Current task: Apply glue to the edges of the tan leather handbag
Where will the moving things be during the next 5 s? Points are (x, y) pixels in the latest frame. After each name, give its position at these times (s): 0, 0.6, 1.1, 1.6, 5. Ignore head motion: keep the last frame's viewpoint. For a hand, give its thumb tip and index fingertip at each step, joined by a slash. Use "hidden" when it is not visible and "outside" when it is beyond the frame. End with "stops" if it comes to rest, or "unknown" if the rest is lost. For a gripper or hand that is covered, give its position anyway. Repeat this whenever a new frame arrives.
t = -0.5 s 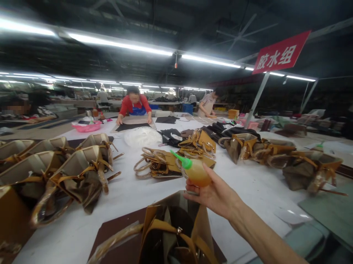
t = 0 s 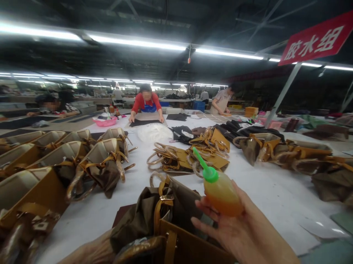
glue squeeze bottle with green nozzle: (222, 194) (192, 193) (182, 183) (150, 183) hidden
tan leather handbag with olive lining: (168, 231) (150, 238) (152, 236) (136, 248) (164, 212)
right hand: (230, 183)/(210, 186) (200, 180)/(184, 183) (185, 173)/(176, 175) (158, 170)/(142, 179) unknown

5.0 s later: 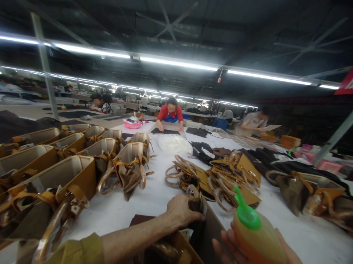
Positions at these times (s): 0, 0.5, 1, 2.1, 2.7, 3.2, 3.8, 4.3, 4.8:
glue squeeze bottle with green nozzle: hidden hidden (273, 238) outside outside outside outside outside outside
tan leather handbag with olive lining: (185, 241) (187, 244) (190, 249) outside outside outside stops
left hand: (205, 220)/(194, 214) (191, 218)/(193, 212) (192, 216)/(194, 216) (197, 255)/(191, 240) (192, 260)/(186, 247) (190, 259)/(184, 241) stops

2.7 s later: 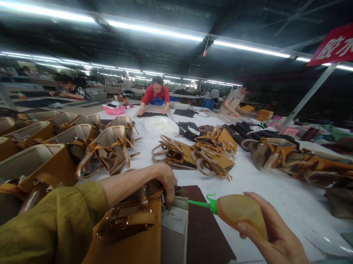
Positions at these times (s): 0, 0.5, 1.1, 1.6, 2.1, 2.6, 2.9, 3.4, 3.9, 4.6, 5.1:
glue squeeze bottle with green nozzle: (239, 213) (236, 213) (237, 224) (236, 224) (236, 223) (234, 217) (230, 219) (230, 225) (228, 248) outside (228, 212)
tan leather handbag with olive lining: (141, 227) (139, 227) (138, 227) (138, 227) (138, 226) (139, 229) (139, 234) (140, 240) (139, 242) (140, 240) (148, 212)
left hand: (169, 214)/(166, 205) (168, 213)/(164, 201) (167, 213)/(163, 200) (166, 212)/(164, 202) (167, 211)/(165, 201) (169, 207)/(166, 200) (169, 208)/(165, 200) (170, 207)/(167, 200) (171, 206)/(165, 202) (171, 202)/(166, 197) (170, 184)/(170, 181)
right hand: (241, 219)/(247, 196) (237, 220)/(244, 197) (237, 232)/(243, 209) (239, 234)/(245, 212) (238, 229)/(244, 210) (236, 220)/(240, 203) (233, 222)/(237, 206) (232, 227)/(234, 211) (228, 253)/(231, 231) outside/(232, 248) (230, 217)/(236, 202)

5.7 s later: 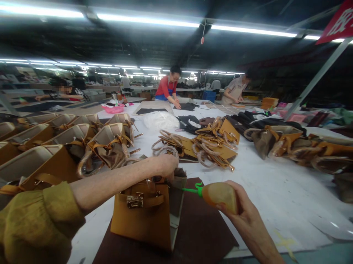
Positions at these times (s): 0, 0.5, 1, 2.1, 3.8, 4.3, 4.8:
glue squeeze bottle with green nozzle: (219, 196) (220, 203) (212, 223) (218, 238) hidden hidden (215, 221)
tan leather handbag with olive lining: (148, 208) (148, 210) (148, 215) (149, 235) hidden hidden (147, 218)
left hand: (170, 182)/(169, 177) (169, 182)/(170, 177) (166, 189)/(168, 187) (163, 211)/(160, 207) unknown
right hand: (220, 201)/(224, 186) (221, 207)/(226, 193) (211, 227)/(216, 212) (219, 236)/(221, 227) unknown

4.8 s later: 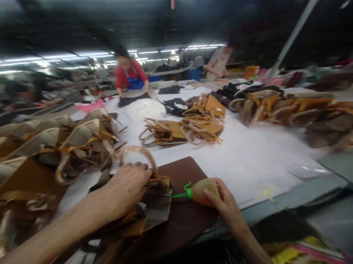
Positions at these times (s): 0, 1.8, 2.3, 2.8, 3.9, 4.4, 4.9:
glue squeeze bottle with green nozzle: (204, 192) (201, 210) (202, 215) (200, 211) (201, 220) (201, 234) (201, 236)
tan leather handbag with olive lining: (132, 209) hidden hidden (122, 244) (122, 247) (121, 249) hidden
right hand: (205, 188)/(206, 183) (200, 205)/(205, 197) (201, 211)/(205, 201) (199, 208)/(205, 198) (200, 212)/(202, 208) (201, 226)/(202, 217) (200, 227)/(202, 220)

